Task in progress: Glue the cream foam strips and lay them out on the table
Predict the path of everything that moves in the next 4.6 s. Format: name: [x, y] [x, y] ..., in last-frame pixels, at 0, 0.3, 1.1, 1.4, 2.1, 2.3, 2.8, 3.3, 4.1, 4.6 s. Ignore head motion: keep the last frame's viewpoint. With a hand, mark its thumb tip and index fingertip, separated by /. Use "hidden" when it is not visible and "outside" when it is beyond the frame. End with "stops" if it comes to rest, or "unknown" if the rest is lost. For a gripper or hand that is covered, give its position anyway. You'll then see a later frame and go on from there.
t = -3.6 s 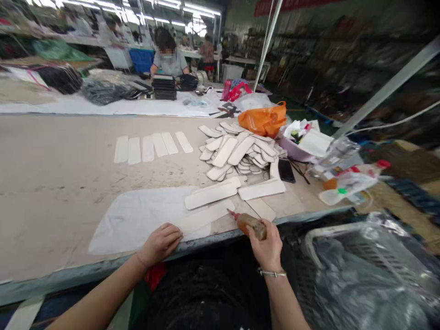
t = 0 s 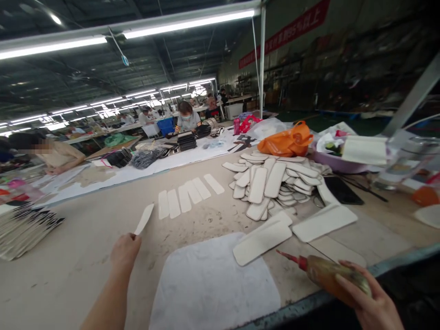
glue squeeze bottle with red nozzle: hidden [329, 273] [321, 263] [324, 267] [356, 283] [364, 289] [368, 290] [369, 291] [343, 299] [304, 307]
cream foam strip: [144, 219] [149, 217] [152, 212] stops
cream foam strip: [262, 243] [262, 243] [262, 243] [262, 243] [266, 238] [268, 239] [268, 237] [265, 231] [286, 279] [277, 270]
left hand: [138, 236]/[136, 240] [150, 231]/[150, 234] unknown

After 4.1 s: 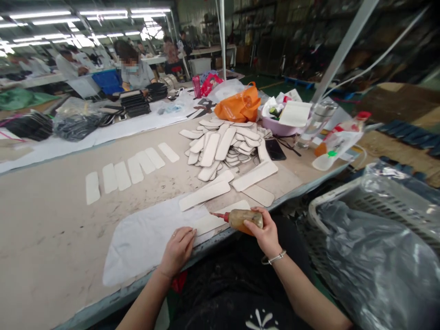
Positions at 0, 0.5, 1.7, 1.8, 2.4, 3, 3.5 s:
glue squeeze bottle with red nozzle: [243, 220] [218, 231] [245, 210] [230, 222] [222, 234] [251, 210] [246, 211]
right hand: [247, 222]/[253, 211] [220, 236]/[223, 222] [245, 213]/[253, 204] [233, 224]/[239, 214] [226, 237]/[228, 225] [252, 214]/[257, 205] [247, 214]/[251, 205]

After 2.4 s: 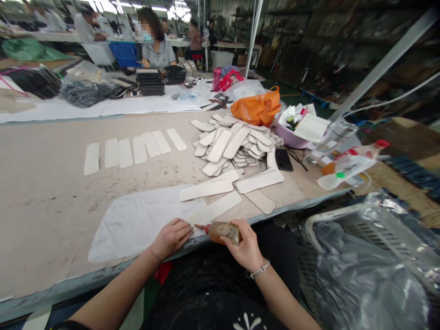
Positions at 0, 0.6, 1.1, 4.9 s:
glue squeeze bottle with red nozzle: [222, 232] [255, 215] [249, 214] hidden
cream foam strip: [212, 211] [213, 210] [214, 210] [57, 168]
left hand: [190, 233]/[195, 231] [190, 232]/[195, 229] [191, 232]/[195, 230] [67, 183]/[73, 183]
right hand: [225, 236]/[229, 224] [254, 218]/[262, 211] [249, 218]/[255, 210] unknown

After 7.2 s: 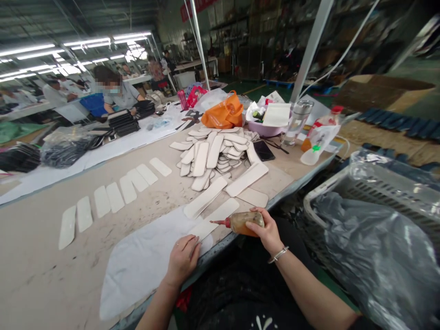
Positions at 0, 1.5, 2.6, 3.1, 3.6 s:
glue squeeze bottle with red nozzle: [244, 223] [248, 212] [247, 222] [227, 233] [252, 214]
right hand: [249, 223]/[253, 213] [249, 217]/[253, 208] [249, 224]/[253, 214] [229, 238]/[231, 226] [254, 217]/[259, 208]

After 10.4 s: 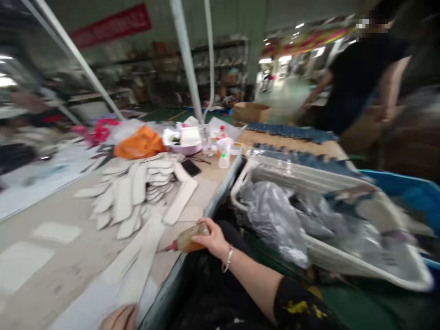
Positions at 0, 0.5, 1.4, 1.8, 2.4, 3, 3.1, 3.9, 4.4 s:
glue squeeze bottle with red nozzle: [190, 239] [156, 270] [161, 258] [175, 233] [145, 288] [173, 239] [173, 236] [173, 243] [175, 240]
right hand: [191, 241]/[196, 227] [159, 273]/[163, 253] [164, 263]/[163, 248] [177, 236]/[178, 225] [150, 293]/[148, 273] [175, 242]/[176, 230] [177, 238]/[178, 226] [175, 246]/[177, 233] [177, 243]/[178, 231]

